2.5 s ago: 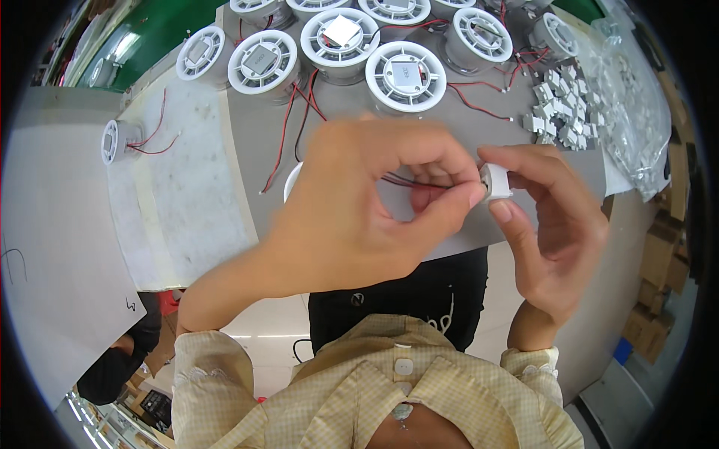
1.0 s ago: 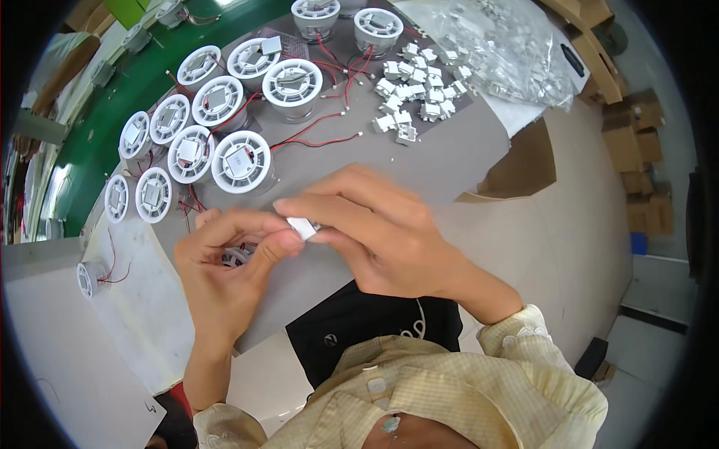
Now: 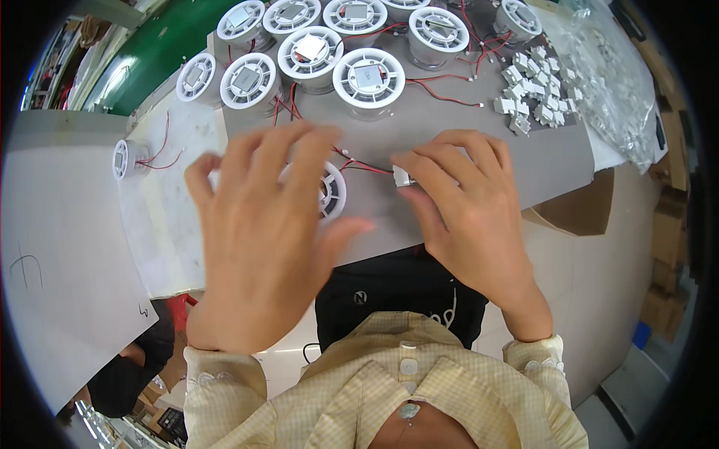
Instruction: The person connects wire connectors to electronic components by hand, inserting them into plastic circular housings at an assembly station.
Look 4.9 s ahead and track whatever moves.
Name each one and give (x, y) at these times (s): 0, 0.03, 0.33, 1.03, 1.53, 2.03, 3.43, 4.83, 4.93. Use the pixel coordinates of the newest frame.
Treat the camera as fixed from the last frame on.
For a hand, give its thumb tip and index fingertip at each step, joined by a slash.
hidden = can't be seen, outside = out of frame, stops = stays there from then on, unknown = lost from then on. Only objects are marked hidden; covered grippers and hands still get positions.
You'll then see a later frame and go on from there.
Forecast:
round white housing with wires: (317, 193) (317, 193) (333, 213) (329, 194) (342, 225) (348, 221) (135, 53) stops
small white plastic connector: (402, 175) (403, 174) (400, 184) (385, 197) (384, 216) (385, 220) hidden hidden hidden
left hand: (350, 212)/(352, 154) (338, 219)/(335, 155) (349, 240)/(352, 177) (341, 229)/(346, 181) (349, 248)/(342, 187) (354, 247)/(343, 184) (166, 7)/(148, 9) (313, 259)/(327, 227) (318, 243)/(326, 212)
right hand: (416, 194)/(402, 164) (418, 192)/(403, 162) (416, 194)/(404, 168) (402, 208)/(387, 183) (395, 225)/(383, 200) (392, 226)/(380, 201) (549, 163)/(552, 109) (359, 211)/(349, 203) (361, 213)/(355, 205)

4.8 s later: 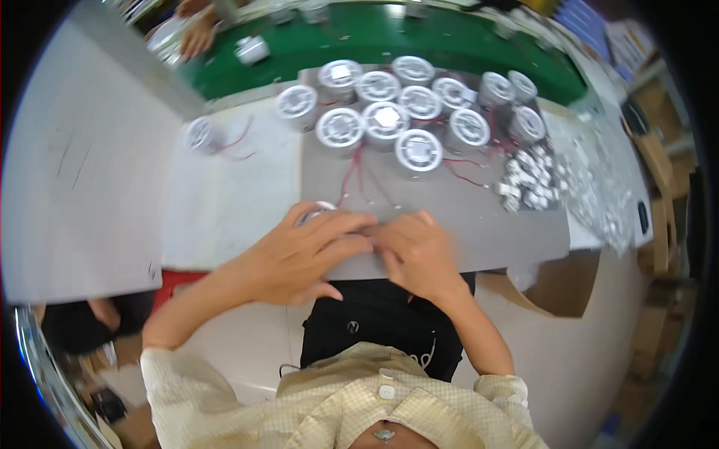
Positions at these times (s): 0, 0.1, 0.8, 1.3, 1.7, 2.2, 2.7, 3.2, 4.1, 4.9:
round white housing with wires: (319, 217) (319, 217) (316, 218) (315, 218) (315, 218) (315, 218) (315, 218) (315, 218) hidden (349, 238)
small white plastic connector: hidden hidden hidden (504, 209) (476, 214) (472, 226) (468, 208) (463, 212) (438, 227) (386, 247)
left hand: (337, 270)/(358, 245) (343, 260)/(358, 235) (370, 224)/(399, 214) (390, 220)/(415, 210) (414, 208)/(429, 204) (416, 218)/(417, 212) (418, 209)/(415, 207) (420, 210)/(418, 206) (403, 226)/(406, 206) (336, 264)/(361, 210)
right hand: (380, 243)/(375, 235) (380, 246)/(378, 238) (560, 168)/(565, 158) (510, 211)/(501, 178) (462, 223)/(474, 192) (450, 224)/(460, 203) (444, 211)/(456, 180) (444, 215)/(459, 182) (434, 231)/(436, 199) (405, 246)/(398, 226)

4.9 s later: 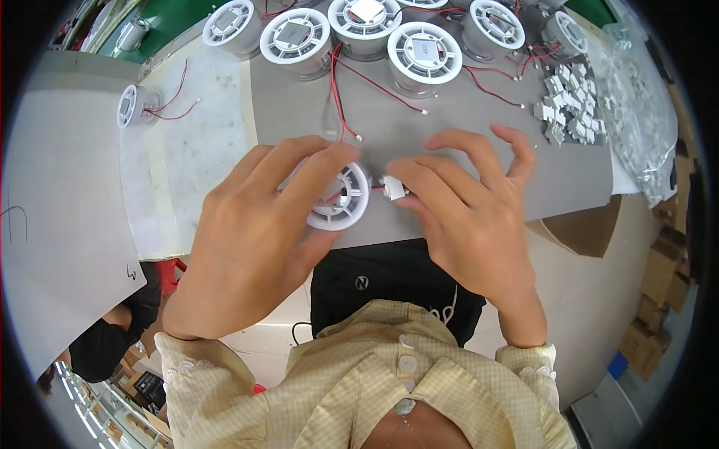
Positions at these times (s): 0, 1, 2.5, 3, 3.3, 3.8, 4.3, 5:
round white housing with wires: (336, 195) (344, 197) (124, 39) stops
small white plastic connector: (393, 187) (402, 192) outside outside outside outside hidden hidden
round white housing with wires: hidden hidden hidden (384, 355) (365, 210) (325, 193) (287, 178) (287, 178)
left hand: (323, 232)/(347, 155) (344, 229)/(354, 150) unknown
right hand: (419, 195)/(408, 171) (399, 215)/(393, 181) (628, 130)/(636, 69) (433, 270)/(389, 246) (440, 210)/(429, 198) (433, 192)/(415, 176) (609, 101)/(608, 90) (599, 125)/(592, 92)

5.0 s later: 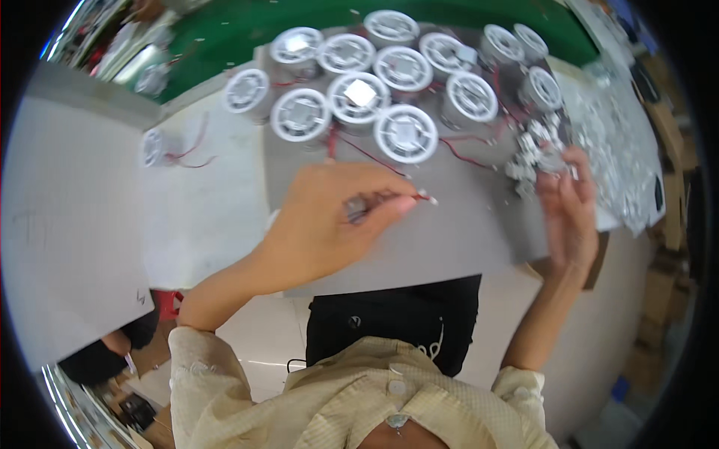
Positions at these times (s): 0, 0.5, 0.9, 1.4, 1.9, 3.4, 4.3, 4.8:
round white housing with wires: (276, 222) (276, 222) (276, 222) (276, 222) (276, 222) (349, 252) (351, 250) (164, 48)
small white plastic connector: (554, 164) (495, 195) (481, 196) (477, 190) (467, 201) (408, 242) (416, 243) (196, 30)
left hand: (410, 205)/(411, 196) (426, 225)/(422, 223) (424, 215)/(423, 211) (414, 207)/(421, 199) (409, 212)/(417, 199) (360, 278)/(351, 210) (364, 281)/(363, 208) (186, 57)/(163, 33)
right hand: (569, 181)/(565, 149) (505, 207)/(494, 174) (461, 219)/(479, 172) (458, 214)/(468, 162) (446, 216)/(449, 178) (392, 259)/(386, 232) (390, 259)/(383, 235) (447, 247)/(455, 184)

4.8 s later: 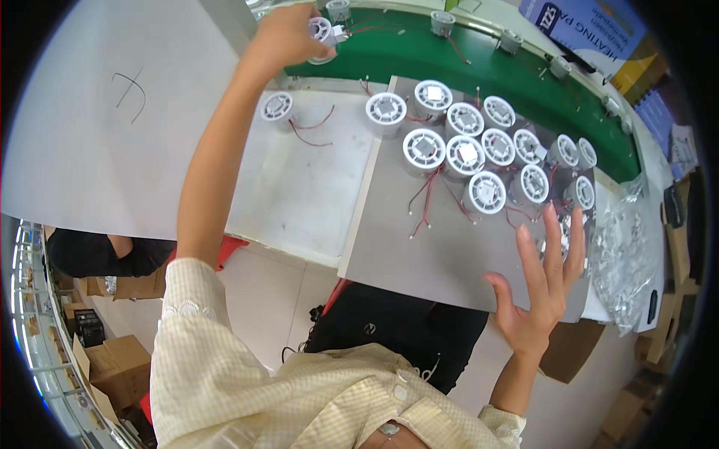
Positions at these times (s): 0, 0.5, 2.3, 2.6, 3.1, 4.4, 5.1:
round white housing with wires: (319, 36) (326, 52) stops
small white plastic connector: (339, 33) (336, 50) hidden hidden hidden hidden hidden
small white plastic connector: hidden hidden hidden hidden (591, 281) (526, 252) (513, 264)
left hand: (334, 54)/(319, 21) (342, 18)/(326, 3) (424, 271)/(446, 262) (470, 252)/(472, 247) (470, 257)/(477, 247) (502, 253)/(501, 250) (498, 263)/(498, 261)
right hand: (489, 273)/(512, 230) (546, 279)/(563, 244) (472, 278)/(474, 270) (567, 274)/(573, 256) (583, 284)/(594, 273) (529, 260)/(533, 233) (509, 274)/(519, 248)

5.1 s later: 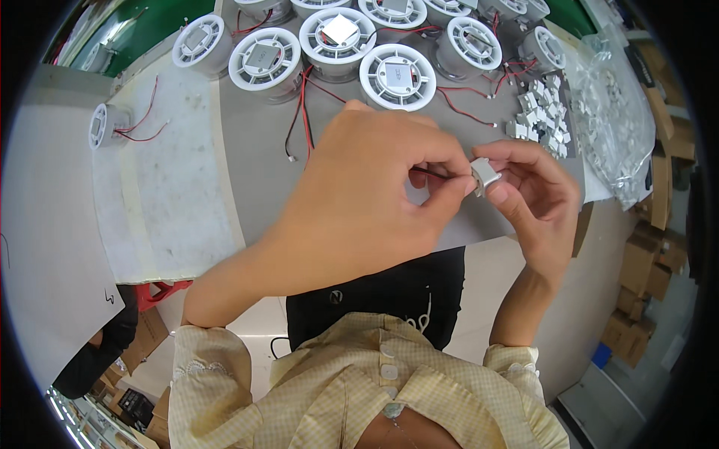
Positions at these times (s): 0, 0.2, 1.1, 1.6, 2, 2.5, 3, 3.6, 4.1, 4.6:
round white housing with wires: (275, 213) (275, 213) (275, 213) (324, 214) (361, 215) (365, 222) (378, 215) (105, 21) (135, 24) (135, 24)
small white plastic connector: (484, 174) (480, 171) (453, 202) (419, 209) (406, 213) (412, 222) (421, 207) outside (151, 7) (151, 7)
left hand: (459, 185)/(457, 181) (446, 178)/(435, 170) (429, 215)/(424, 204) (392, 229)/(403, 205) (361, 245)/(370, 175) (373, 253)/(374, 174) (377, 241)/(390, 172) (117, 29)/(96, 16) (144, 0)/outside unknown
right hand: (483, 192)/(486, 147) (471, 193)/(480, 146) (466, 221)/(468, 189) (441, 225)/(437, 197) (428, 227)/(426, 201) (417, 231)/(418, 206) (423, 218)/(423, 196) (555, 192)/(621, 120) (572, 165)/(591, 121) (599, 142)/(608, 127)

